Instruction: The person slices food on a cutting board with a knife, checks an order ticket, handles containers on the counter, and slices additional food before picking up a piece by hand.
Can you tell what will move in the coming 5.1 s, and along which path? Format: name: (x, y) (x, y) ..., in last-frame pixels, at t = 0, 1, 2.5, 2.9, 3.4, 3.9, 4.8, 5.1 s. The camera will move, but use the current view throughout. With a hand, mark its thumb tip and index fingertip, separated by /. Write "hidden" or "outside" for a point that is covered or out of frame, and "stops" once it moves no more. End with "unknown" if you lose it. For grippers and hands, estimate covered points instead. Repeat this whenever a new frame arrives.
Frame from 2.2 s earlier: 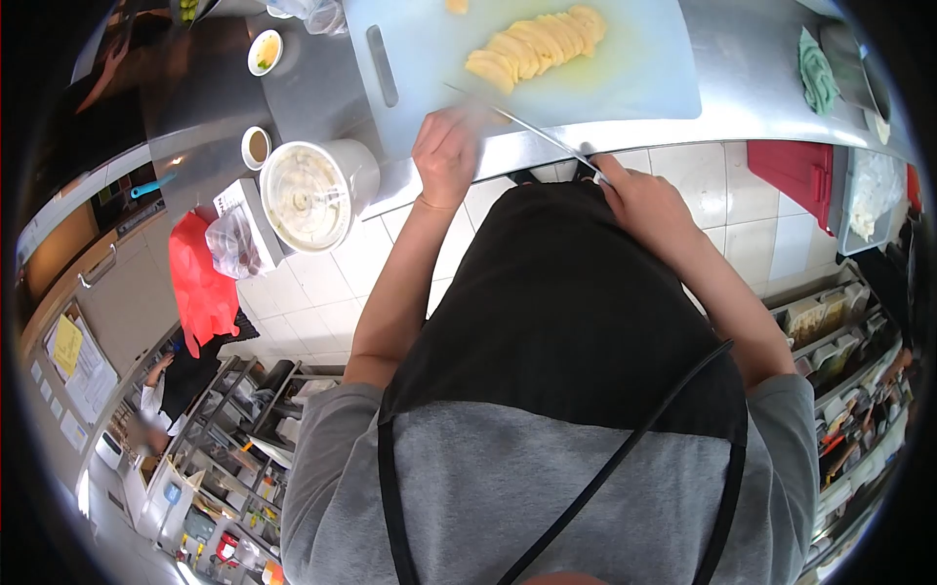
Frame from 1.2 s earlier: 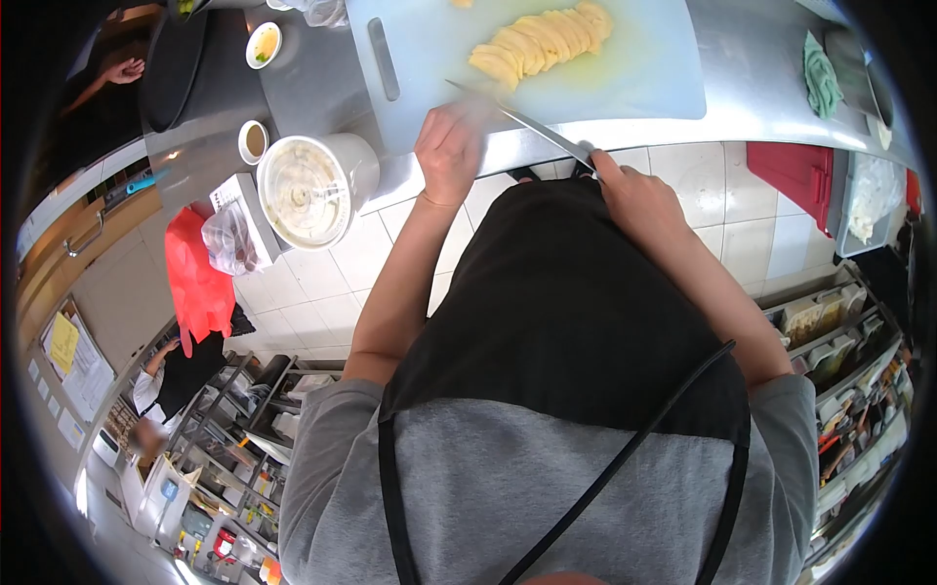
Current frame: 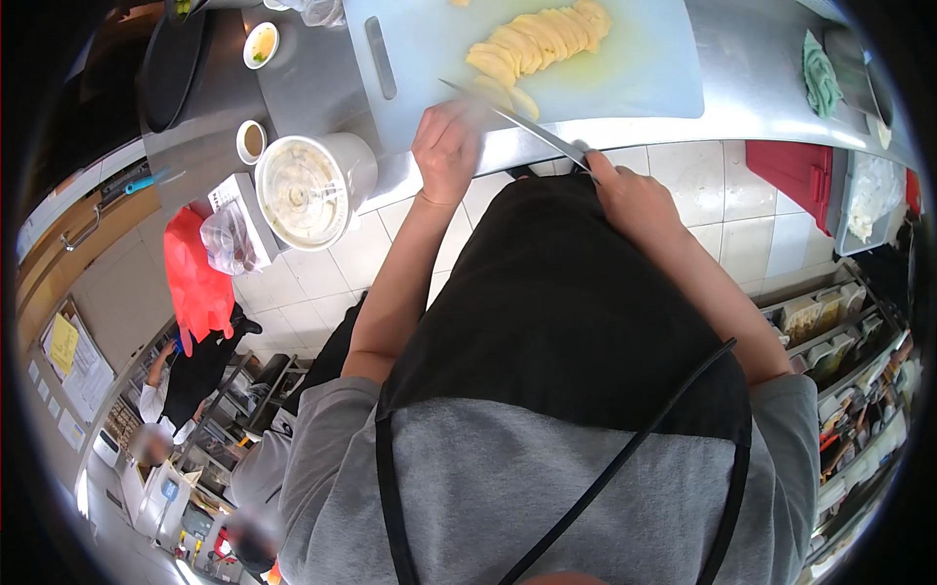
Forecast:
long kitchen knife with black handle: (539, 132) (566, 156) (574, 148) (569, 145) (675, 131) (658, 103) (536, 127) (534, 125)
peeled ginger chunk: (476, 111) (479, 111) (489, 93) (496, 104) (490, 105) (485, 106) (486, 112) (481, 113)
left hand: (477, 114)/(478, 109) (476, 113)/(477, 109) (487, 105)/(481, 88) (488, 84)/(489, 77) (508, 96)/(515, 86) (471, 64)/(476, 58) (474, 121)/(481, 112) (473, 119)/(482, 110)
right hand: (606, 183)/(597, 161) (629, 214)/(627, 193) (634, 193)/(636, 183) (630, 191)/(634, 180) (715, 211)/(720, 191) (705, 187)/(710, 164) (597, 180)/(596, 156) (603, 180)/(597, 155)

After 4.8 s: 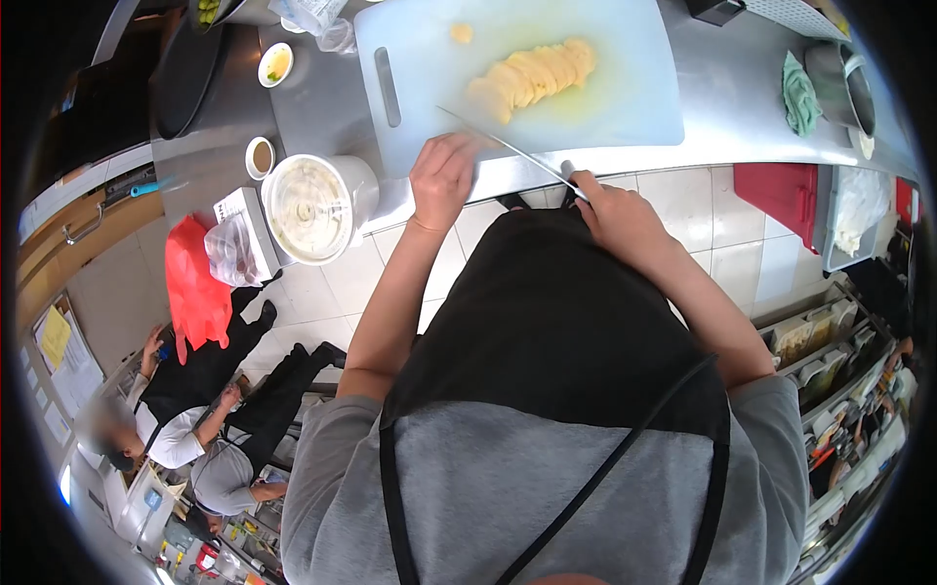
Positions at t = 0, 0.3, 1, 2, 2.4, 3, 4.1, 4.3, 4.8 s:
long kitchen knife with black handle: (527, 156) (525, 155) (526, 164) (508, 148) (527, 165) (528, 167) (531, 165) (532, 171) (525, 166)
right hand: (583, 205)/(582, 183) (588, 205)/(583, 182) (595, 220)/(588, 200) (576, 195)/(568, 176) (597, 220)/(591, 203) (599, 226)/(593, 207) (594, 220)/(593, 204) (601, 229)/(598, 213) (596, 221)/(590, 206)

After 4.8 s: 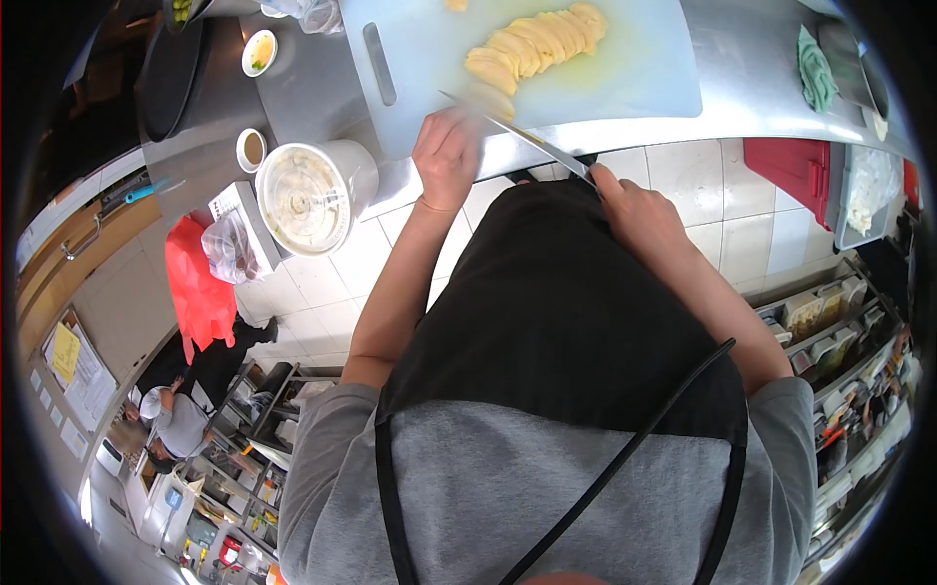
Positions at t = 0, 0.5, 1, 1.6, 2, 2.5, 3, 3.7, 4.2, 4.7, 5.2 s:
long kitchen knife with black handle: (534, 140) (514, 123) (567, 150) (569, 151) (570, 150) (556, 141) (565, 145) (556, 141) (538, 130) (529, 128) (540, 137)
left hand: (477, 122)/(476, 117) (475, 122)/(479, 116) (475, 124)/(480, 116) (504, 110)/(498, 100) (503, 107)/(501, 104) (475, 80)/(469, 62) (521, 139)/(527, 132) (453, 71)/(448, 64) (479, 123)/(481, 116) stops
right hand: (612, 198)/(606, 183) (590, 174)/(579, 149) (639, 205)/(636, 192) (635, 201)/(631, 188) (634, 199)/(632, 188) (635, 198)/(632, 185) (634, 194)/(628, 179) (625, 194)/(624, 175) (602, 178)/(600, 155) (603, 179)/(597, 156) (612, 190)/(612, 175)

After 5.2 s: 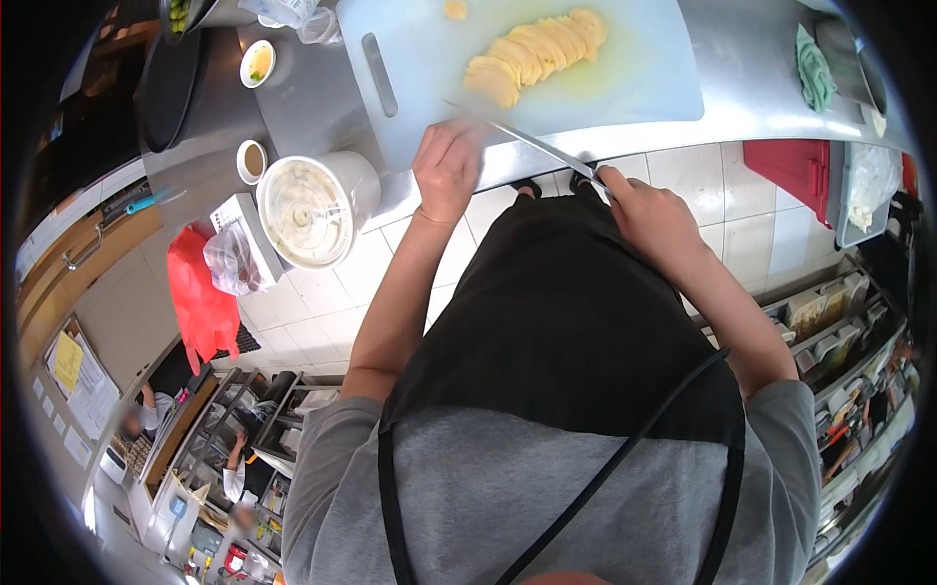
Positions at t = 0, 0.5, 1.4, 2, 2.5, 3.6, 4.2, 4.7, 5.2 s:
long kitchen knife with black handle: (542, 146) (543, 151) (540, 136) (541, 150) (515, 133) (577, 162) (577, 161) (676, 72) (662, 38)
left hand: (479, 134)/(480, 127) (476, 133)/(476, 131) (479, 131)/(479, 126) (476, 133)/(475, 129) (478, 131)/(478, 126) (464, 108)/(457, 98) (466, 97)/(459, 91) (480, 143)/(488, 120) (447, 10)/outside
right hand: (615, 198)/(614, 183) (622, 203)/(618, 188) (608, 190)/(604, 167) (622, 204)/(618, 187) (596, 181)/(587, 160) (641, 214)/(641, 197) (642, 213)/(642, 194) (717, 152)/(721, 132) (703, 109)/(710, 88)

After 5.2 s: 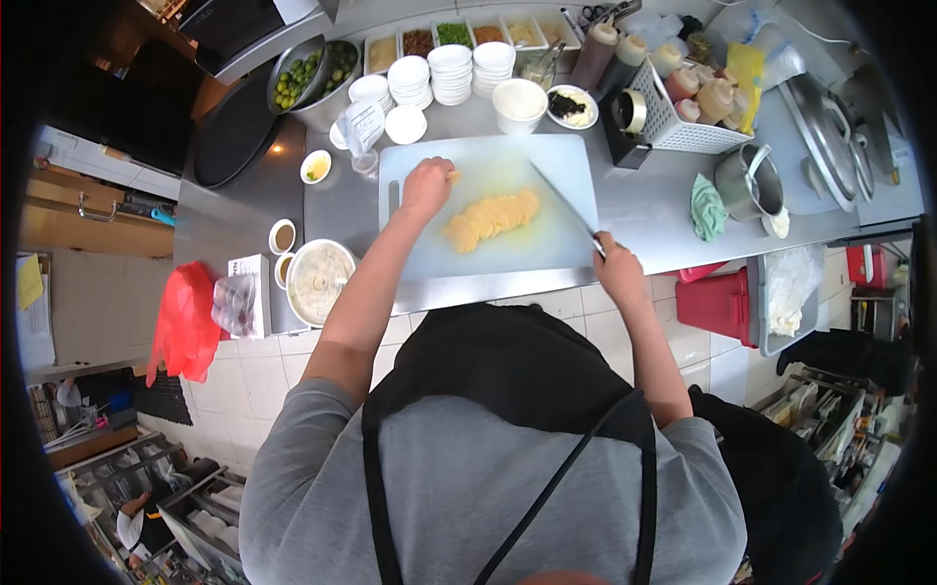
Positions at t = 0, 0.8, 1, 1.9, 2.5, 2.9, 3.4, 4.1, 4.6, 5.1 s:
long kitchen knife with black handle: (570, 208) (536, 173) (530, 165) (507, 180) stops
small ginger end piece: (454, 175) hidden hidden (383, 339) (288, 497) (225, 486) (185, 508) (120, 449) (85, 449) (110, 490)
left hand: (447, 180)/(451, 173) (449, 193)/(448, 183) (441, 204)/(434, 189) (398, 328)/(402, 323) (285, 492)/(287, 478) (231, 485)/(230, 476) (193, 500)/(192, 496) (162, 464)/(164, 463) (218, 473)/(222, 476) (191, 440)/(195, 441)
right hand: (596, 253)/(602, 238) (571, 204)/(569, 185) (559, 190)/(554, 167) (493, 211)/(483, 189) (272, 479)/(261, 474) (223, 480)/(212, 478) (185, 500)/(184, 505) (125, 446)/(123, 446) (89, 445)/(86, 445) (106, 486)/(103, 486)

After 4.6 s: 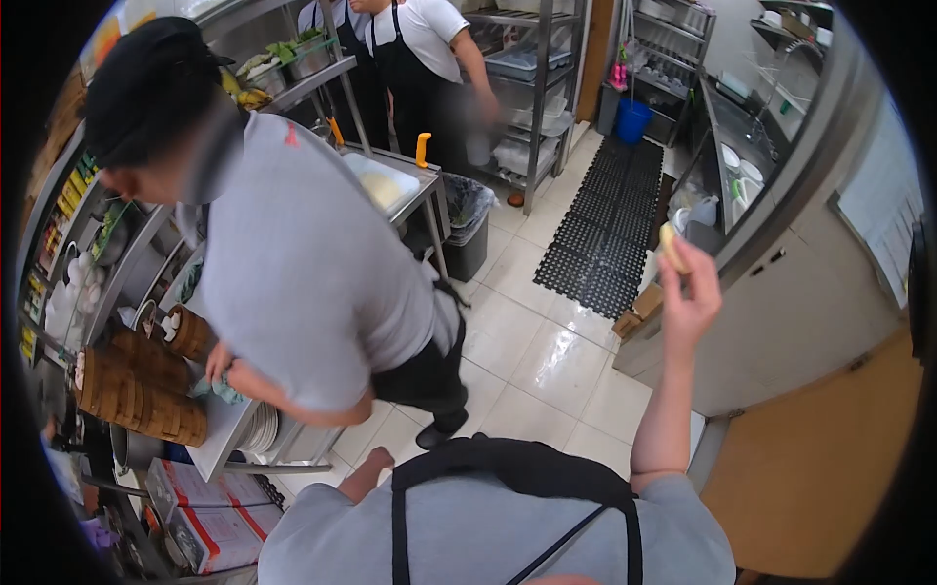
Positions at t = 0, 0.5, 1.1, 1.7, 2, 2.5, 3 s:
small ginger end piece: (672, 247) (489, 116) hidden hidden hidden hidden hidden
left hand: (392, 467)/(388, 462) (463, 476)/(458, 477) (525, 547)/(527, 545) outside outside outside unknown
right hand: (662, 259)/(677, 241) (513, 96)/(517, 82) (492, 406)/(485, 408) outside outside outside unknown

